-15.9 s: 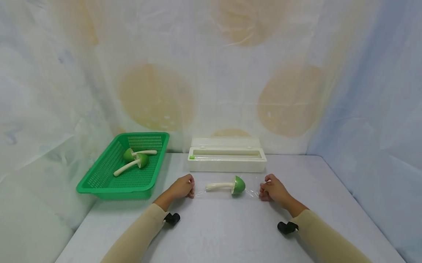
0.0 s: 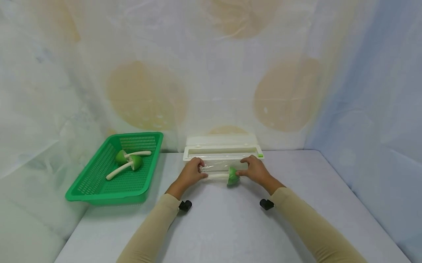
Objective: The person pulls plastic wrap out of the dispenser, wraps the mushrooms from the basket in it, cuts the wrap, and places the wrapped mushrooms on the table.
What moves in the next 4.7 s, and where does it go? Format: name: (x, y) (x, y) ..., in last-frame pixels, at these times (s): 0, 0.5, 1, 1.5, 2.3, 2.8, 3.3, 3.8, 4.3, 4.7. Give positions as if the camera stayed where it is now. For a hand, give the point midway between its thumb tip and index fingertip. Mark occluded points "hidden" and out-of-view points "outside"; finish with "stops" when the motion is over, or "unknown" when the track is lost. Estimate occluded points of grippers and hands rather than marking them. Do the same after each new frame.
left hand: (209, 171) (210, 177) (212, 179) (208, 179) (209, 179) (214, 181) (215, 177) stops
right hand: (241, 168) (241, 169) (242, 173) (247, 181) (245, 175) (246, 179) (240, 172) (237, 171) (238, 176) (238, 178)

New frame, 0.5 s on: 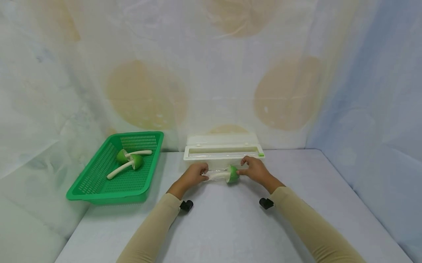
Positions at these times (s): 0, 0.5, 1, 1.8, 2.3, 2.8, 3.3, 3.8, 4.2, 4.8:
right hand: (242, 169) (243, 173) (248, 181) (246, 174) (247, 178) (241, 171) (237, 171) (239, 176) stops

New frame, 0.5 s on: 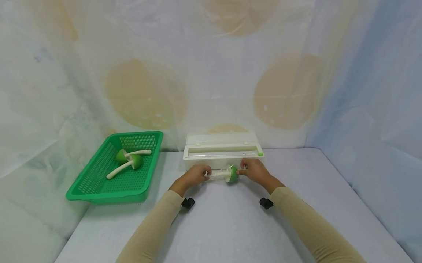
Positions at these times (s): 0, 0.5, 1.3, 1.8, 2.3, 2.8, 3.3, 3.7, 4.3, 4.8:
right hand: (243, 172) (247, 180) (245, 173) (246, 177) (240, 171) (237, 170) (238, 175) (239, 177) (238, 175) (242, 179)

